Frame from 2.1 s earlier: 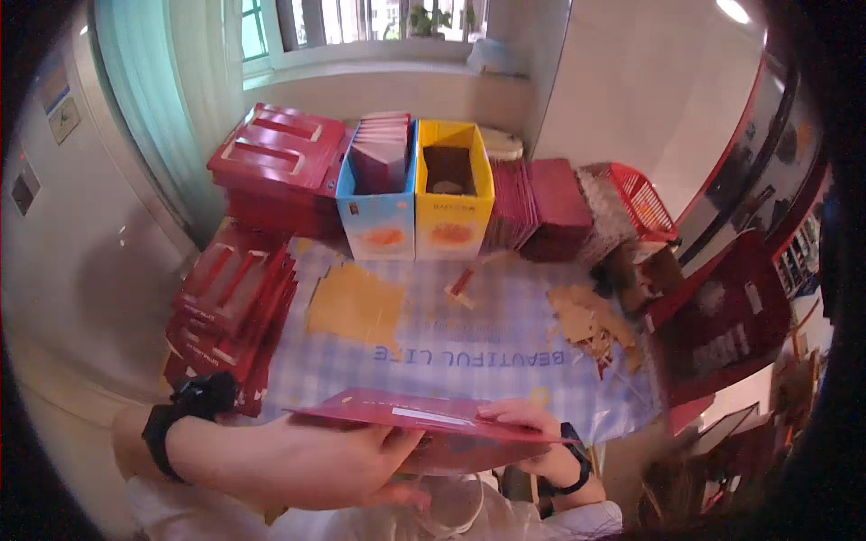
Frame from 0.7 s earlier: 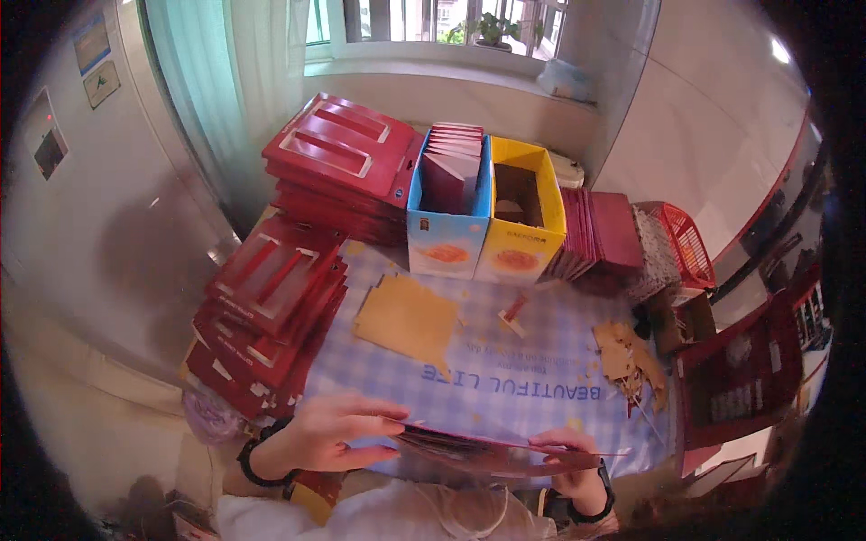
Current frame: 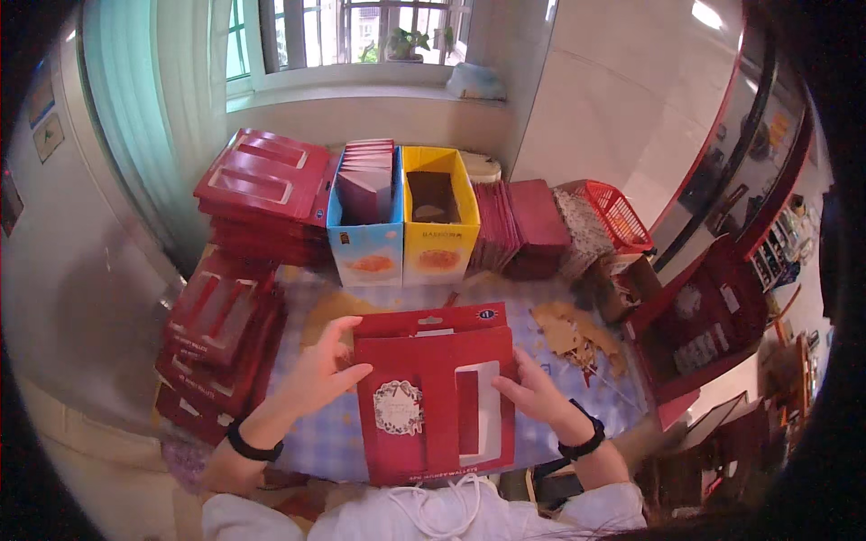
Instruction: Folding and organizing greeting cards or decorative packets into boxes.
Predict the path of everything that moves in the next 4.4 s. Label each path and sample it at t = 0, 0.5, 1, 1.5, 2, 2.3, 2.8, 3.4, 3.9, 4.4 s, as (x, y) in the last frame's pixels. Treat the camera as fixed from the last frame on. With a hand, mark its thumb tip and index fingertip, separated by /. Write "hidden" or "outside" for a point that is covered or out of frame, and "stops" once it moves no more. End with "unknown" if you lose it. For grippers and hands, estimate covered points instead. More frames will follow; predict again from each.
red windowed packaging box: (433, 395) (443, 400) stops
white bow-patterned card packets: (582, 220) (582, 220) (582, 220) (585, 220) (598, 215) (456, 286) (406, 272) (400, 269) (405, 270) (379, 248)
plain dark red card packets: (537, 212) (537, 212) (537, 212) (537, 212) (537, 212) (537, 212) (537, 212) (534, 209) (535, 204) (408, 281)
left hand: (369, 367)/(357, 324) (380, 369)/(373, 336) (395, 367)/(394, 352) (401, 370)/(400, 357) (402, 368)/(403, 351) (426, 317)/(424, 277) (396, 281)/(420, 247) (397, 278)/(422, 251) (405, 279)/(429, 257) (393, 270)/(426, 263)
right hand: (492, 381)/(493, 346) (526, 315)/(527, 297) (571, 247)/(580, 250) (568, 246)/(574, 247) (606, 226)/(612, 225) (472, 362)/(464, 349) (517, 245)/(530, 231) (534, 240)/(559, 231) (548, 225)/(565, 213) (431, 360)/(421, 340)

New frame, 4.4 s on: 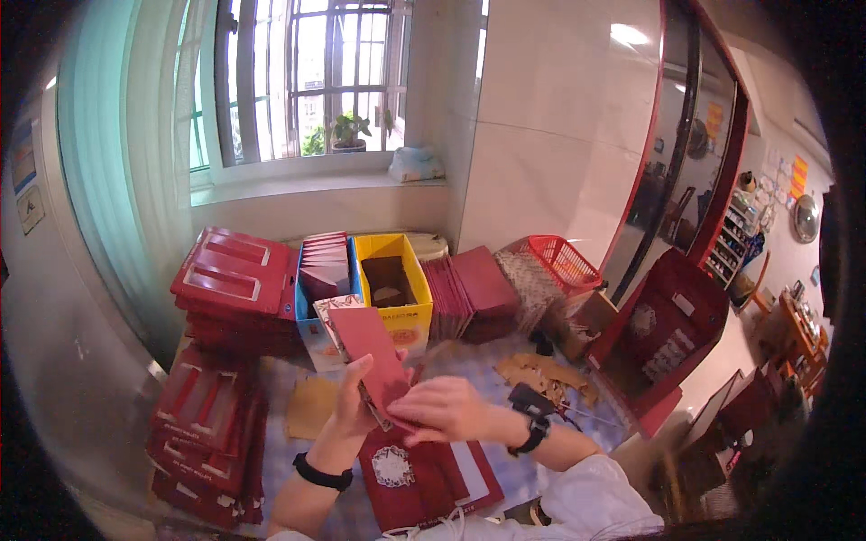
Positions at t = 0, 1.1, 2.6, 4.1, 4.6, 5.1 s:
white bow-patterned card packets: (346, 338) (347, 365) (323, 359) (367, 366) (353, 407) (324, 445)
plain dark red card packets: (375, 362) (369, 358) (353, 355) (320, 330) (340, 407) (317, 442)
brown paper scrap: hidden (493, 332) (495, 337) (486, 375) stops
left hand: (361, 354)/(389, 344) (364, 350)/(381, 338) (357, 362)/(363, 333) (410, 405)/(387, 336) (357, 452)/(345, 401) (347, 477)/(329, 440)
right hand: (408, 426)/(395, 410) (444, 385)/(430, 362) (504, 342)/(505, 315) (428, 380)/(432, 384) (368, 435)/(359, 366) (343, 451)/(319, 414)

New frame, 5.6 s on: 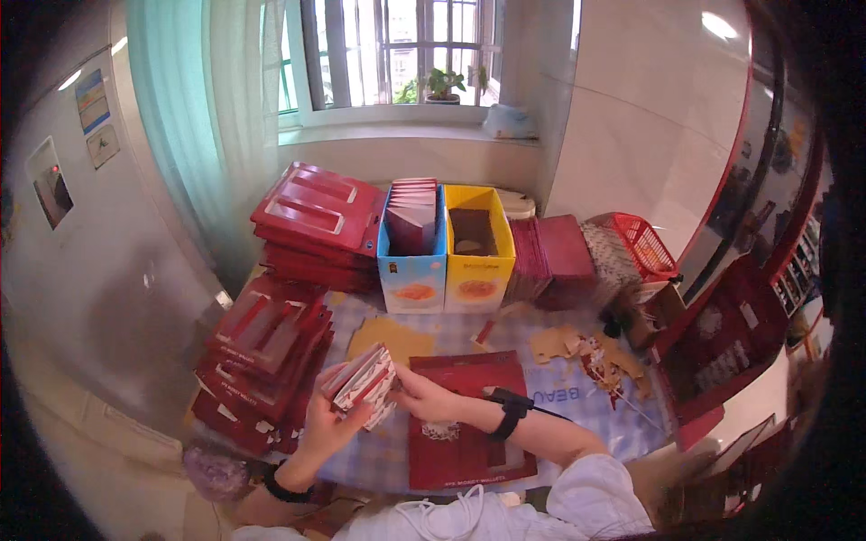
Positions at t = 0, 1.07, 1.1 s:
white bow-patterned card packets: (367, 385) (329, 401) (319, 397)
left hand: (375, 407)/(357, 370) (298, 418)/(292, 400) (287, 411)/(281, 394)
right hand: (387, 397)/(373, 360) (435, 453)/(451, 408) (441, 459)/(462, 410)

